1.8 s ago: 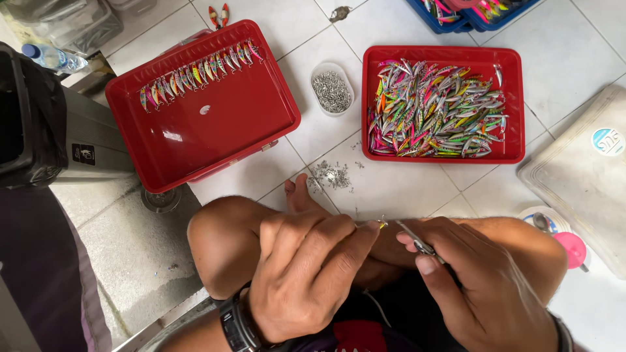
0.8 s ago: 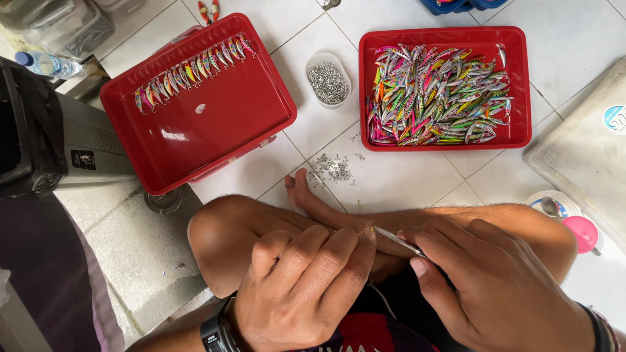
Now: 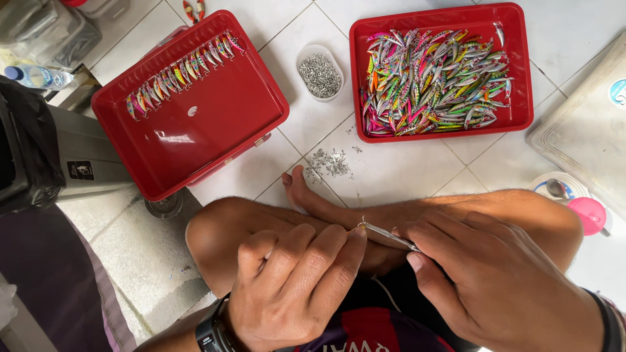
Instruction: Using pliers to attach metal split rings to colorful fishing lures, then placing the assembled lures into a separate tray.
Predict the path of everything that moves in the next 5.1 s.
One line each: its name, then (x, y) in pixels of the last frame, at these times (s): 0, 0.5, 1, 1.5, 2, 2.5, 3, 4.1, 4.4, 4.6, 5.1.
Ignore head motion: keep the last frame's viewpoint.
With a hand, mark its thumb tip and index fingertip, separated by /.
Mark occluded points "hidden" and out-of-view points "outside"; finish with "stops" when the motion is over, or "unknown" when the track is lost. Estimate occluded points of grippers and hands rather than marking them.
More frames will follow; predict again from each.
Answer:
black-handled split ring pliers: (409, 244) (408, 220) (411, 220) (408, 221) (400, 221) (387, 214) (318, 179) (349, 185) (357, 187) (362, 191) (366, 191)
neon yellow fishing lure: hidden (374, 200) (376, 202) (370, 206) (365, 206) (349, 196) (249, 148) (117, 116) (116, 114) (119, 111) (120, 110)
small metal split ring: (363, 224) (379, 198) (381, 204) (376, 204) (373, 205) (354, 195) hidden hidden hidden hidden hidden
left hand: (348, 258)/(357, 233) (351, 210)/(370, 197) (358, 199)/(368, 196) (349, 204)/(366, 199) (346, 200)/(358, 199) (331, 197)/(346, 191) (249, 156)/(253, 155) (112, 127)/(115, 122) (108, 118)/(111, 112) (116, 120)/(117, 115) (123, 116)/(118, 115)
right hand: (414, 258)/(392, 230) (420, 224)/(420, 255) (417, 228)/(431, 247) (414, 229)/(430, 246) (417, 225)/(408, 246) (392, 211)/(389, 243) (323, 176)/(309, 194) (351, 187)/(339, 197) (357, 192)/(345, 198) (360, 196)/(352, 206) (364, 198)/(355, 208)

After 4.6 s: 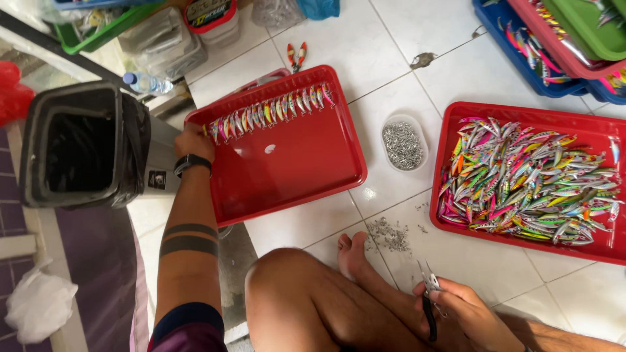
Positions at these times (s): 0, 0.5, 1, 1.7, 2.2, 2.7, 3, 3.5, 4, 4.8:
black-handled split ring pliers: (430, 286) (434, 286) (435, 287) (507, 323) (524, 348) outside outside outside outside outside
neon yellow fishing lure: (205, 130) (207, 130) (208, 130) (218, 133) stops
small metal split ring: hidden hidden hidden hidden hidden hidden (478, 308) outside outside outside
left hand: (200, 137)/(202, 132) (208, 135)/(204, 133) (199, 132)/(208, 134) (403, 210)/(407, 215) (411, 201)/(407, 195) (409, 191)/(411, 193) (469, 294)/(466, 295) outside outside outside
right hand: (428, 292)/(416, 299) (431, 293)/(417, 299) (433, 295)/(416, 296) (501, 337)/(482, 325) outside/(497, 347) outside/(494, 351) outside outside outside outside

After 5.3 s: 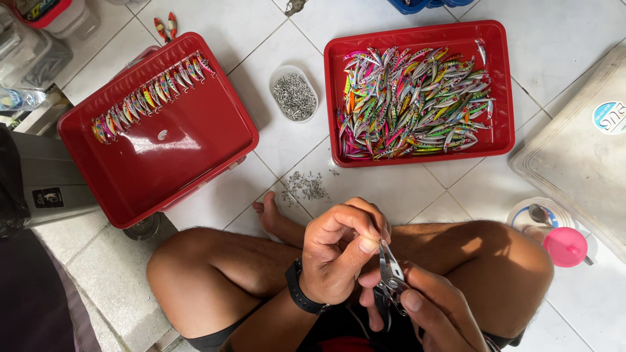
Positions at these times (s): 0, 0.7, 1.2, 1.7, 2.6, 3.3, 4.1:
black-handled split ring pliers: (391, 275) (400, 285) (448, 247) (459, 226) (412, 219) (372, 285) (370, 300)
pink and silver fishing lure: hidden hidden hidden hidden (377, 177) (339, 269) (304, 287)
small metal split ring: (381, 241) (389, 246) (440, 208) (458, 190) (410, 180) (354, 255) (309, 281)
left hand: (373, 237)/(372, 237) (326, 297)/(327, 219) unknown
right hand: (407, 296)/(368, 280) (425, 317)/(412, 274) (460, 261)/(427, 260) (464, 240)/(433, 239) (419, 231)/(391, 226) (379, 302)/(360, 294) (378, 331)/(372, 287)

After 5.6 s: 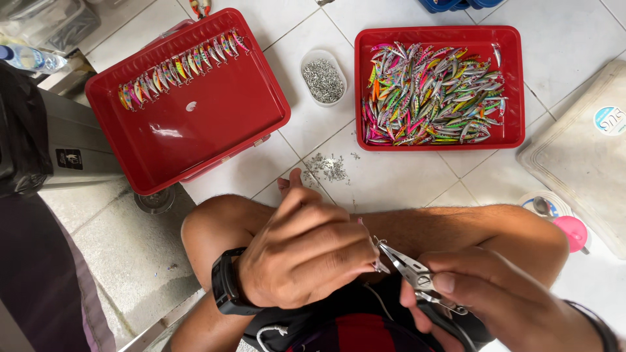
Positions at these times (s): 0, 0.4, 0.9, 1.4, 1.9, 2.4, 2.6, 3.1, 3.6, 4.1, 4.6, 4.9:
black-handled split ring pliers: (421, 280) (402, 262) (382, 246) (375, 245) (356, 224) (344, 229) (347, 231) (345, 233) (370, 143) (334, 152) (345, 144) (370, 148)
pink and silver fishing lure: (377, 262) (360, 243) (347, 224) (342, 231) (312, 211) (298, 207) (302, 212) (302, 214) (259, 181) (269, 191) (274, 184) (316, 182)
small metal split ring: (379, 242) (365, 233) (352, 224) (344, 223) (321, 201) (307, 207) (309, 212) (309, 216) (257, 166) hidden hidden hidden
left hand: (370, 266)/(372, 251) (347, 250)/(359, 242) (345, 229)/(344, 221) (330, 233)/(339, 227) (308, 212)/(309, 202) (292, 211)/(296, 201) (295, 217)/(301, 205) (294, 219)/(302, 208) (258, 181)/(248, 164) (261, 195)/(262, 174) (279, 188)/(278, 181) (345, 175)/(335, 174)
right hand: (436, 285)/(416, 300) (414, 267)/(392, 284) (390, 250)/(381, 270) (378, 239)/(370, 267) (364, 222)/(350, 247) (348, 230)/(332, 253) (350, 230)/(335, 254) (348, 231)/(356, 257) (354, 157)/(351, 156) (335, 157)/(339, 159) (338, 150)/(341, 156) (354, 157)/(355, 157)

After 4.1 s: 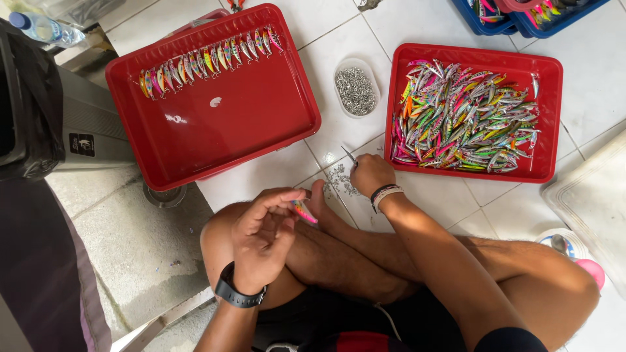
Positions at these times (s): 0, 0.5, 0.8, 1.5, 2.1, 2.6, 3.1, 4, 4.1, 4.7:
black-handled split ring pliers: (354, 162) (369, 157) (403, 170) (450, 241) (435, 325) (441, 326) (468, 346) (461, 341) (460, 339) (455, 324)
pink and silver fishing lure: (304, 212) (304, 201) (347, 203) (364, 240) (364, 285) (367, 298) (394, 313) (428, 331) (427, 332) (423, 345)
small metal split ring: hidden hidden hidden (412, 236) (426, 298) (431, 305) (439, 301) (441, 307) (440, 307) (423, 284)
left hand: (294, 214)/(299, 194) (309, 206)/(309, 198) (379, 200)/(368, 196) (408, 235)/(413, 235) (424, 302)/(418, 299) (431, 307)/(434, 307) (400, 334)/(430, 290) (437, 334)/(430, 327) (436, 335)/(430, 327) (431, 345)/(424, 333)
right hand: (355, 168)/(358, 170) (361, 163)/(362, 168) (385, 178)/(385, 177) (436, 254)/(412, 236) (448, 350)/(403, 325) (453, 348)/(418, 334) outside outside/(432, 347) outside/(431, 344) (455, 349)/(428, 330)

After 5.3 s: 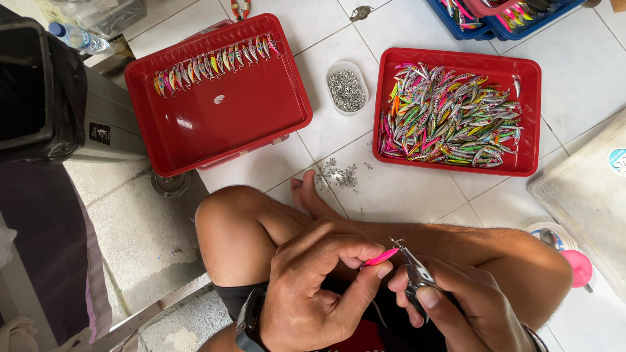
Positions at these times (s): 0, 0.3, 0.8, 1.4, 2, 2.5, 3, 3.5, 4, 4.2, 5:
black-handled split ring pliers: (418, 276) (416, 274) (407, 274) (423, 282) (416, 266) (381, 222) (355, 193) (352, 189) (369, 207) (381, 209) (473, 236)
pink and silver fishing lure: (380, 257) (378, 254) (381, 244) (391, 249) (394, 219) (355, 171) (295, 135) (154, 108) (142, 80) (141, 86) (172, 76)
small metal split ring: (397, 242) (394, 241) (395, 231) (386, 258) (385, 235) (359, 199) hidden hidden hidden hidden hidden
left hand: (384, 259)/(381, 252) (383, 257)/(377, 251) (373, 248)/(380, 236) (362, 257)/(376, 252) (363, 239)/(375, 231) (339, 191)/(347, 191) (301, 172)/(319, 169) (166, 118)/(166, 113) (145, 94)/(144, 89) (138, 93)/(141, 94) (359, 148)/(364, 142)
right hand: (423, 290)/(397, 291) (423, 291)/(398, 283) (411, 290)/(385, 262) (422, 293)/(382, 263) (423, 273)/(405, 293) (386, 230)/(391, 255) (355, 192)/(350, 221) (353, 193)/(342, 207) (369, 212)/(358, 223) (382, 216)/(369, 225) (462, 247)/(448, 247)

